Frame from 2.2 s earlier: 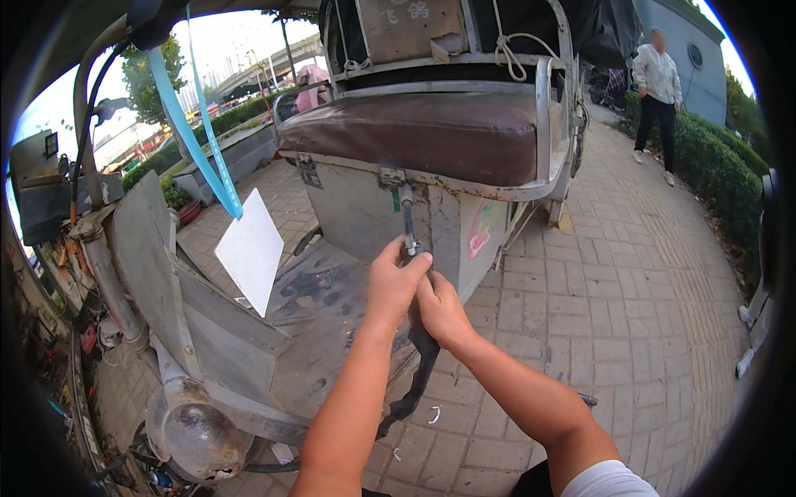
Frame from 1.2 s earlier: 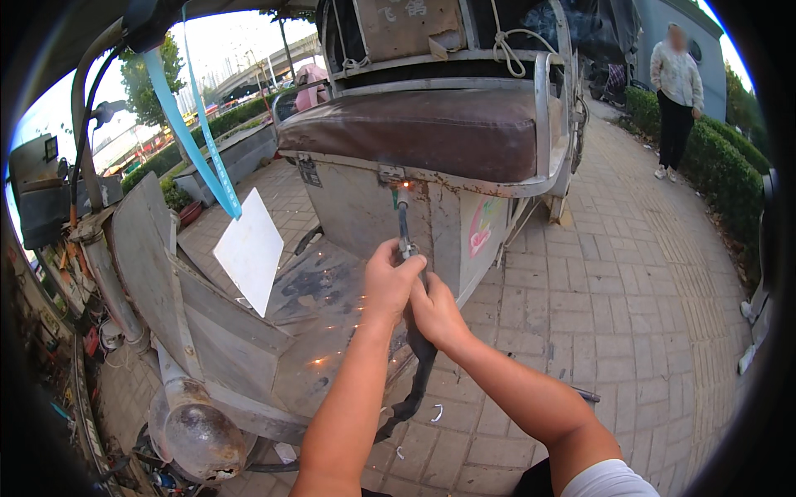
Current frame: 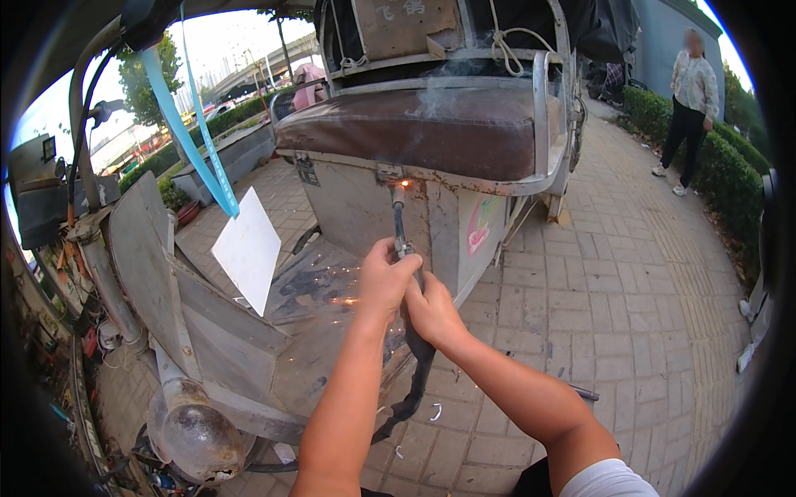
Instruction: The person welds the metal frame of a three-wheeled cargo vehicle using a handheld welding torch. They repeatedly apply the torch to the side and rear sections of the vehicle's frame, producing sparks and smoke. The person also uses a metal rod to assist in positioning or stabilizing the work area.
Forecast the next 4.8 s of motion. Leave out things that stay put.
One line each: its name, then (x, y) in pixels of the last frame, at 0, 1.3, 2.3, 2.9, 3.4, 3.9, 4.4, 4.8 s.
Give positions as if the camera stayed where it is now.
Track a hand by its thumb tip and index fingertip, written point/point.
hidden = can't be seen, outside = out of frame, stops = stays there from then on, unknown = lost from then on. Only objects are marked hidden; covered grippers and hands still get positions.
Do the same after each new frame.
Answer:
welding torch with black cable: (403, 250) (404, 248) (407, 241) (409, 246) (410, 245) (410, 241) (410, 242) (394, 265)
left hand: (415, 257)/(408, 243) (418, 255)/(409, 241) (423, 249)/(417, 234) (419, 253)/(415, 243) (426, 252)/(421, 242) (425, 247)/(423, 241) (424, 248)/(424, 237) (407, 270)/(390, 277)
right hand: (403, 272)/(413, 284) (404, 272)/(414, 285) (409, 266)/(419, 281) (405, 273)/(406, 293) (412, 268)/(414, 291) (412, 264)/(419, 284) (411, 264)/(418, 285) (395, 289)/(393, 314)

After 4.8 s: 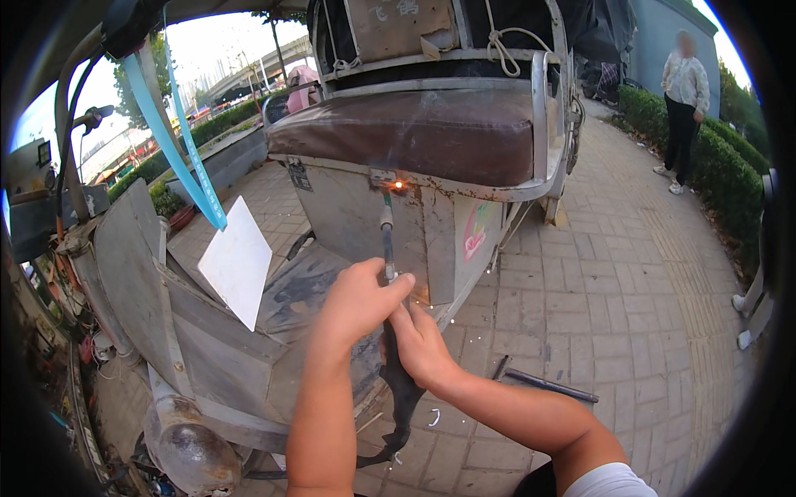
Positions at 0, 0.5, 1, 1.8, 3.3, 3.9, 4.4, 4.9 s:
welding torch with black cable: (391, 273) (409, 250) (409, 250) (417, 279) (398, 257) stops
left hand: (403, 278)/(386, 285) (423, 258)/(407, 245) (420, 259)/(412, 244) (430, 278)/(418, 287) (407, 255)/(406, 258) stops
right hand: (392, 299)/(390, 323) (410, 275)/(413, 295) (410, 274)/(414, 294) (416, 306)/(429, 304) (398, 292)/(425, 285) (403, 295)/(427, 287) (399, 295)/(428, 287) (398, 294)/(425, 280)

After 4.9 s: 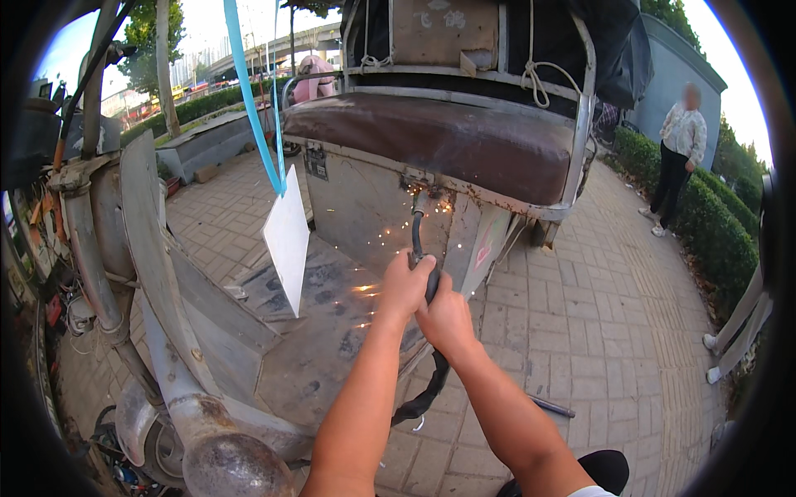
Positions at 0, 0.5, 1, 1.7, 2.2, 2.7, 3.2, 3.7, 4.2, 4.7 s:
right hand: (416, 293)/(440, 283) (411, 289)/(431, 261) (412, 286)/(432, 256) stops

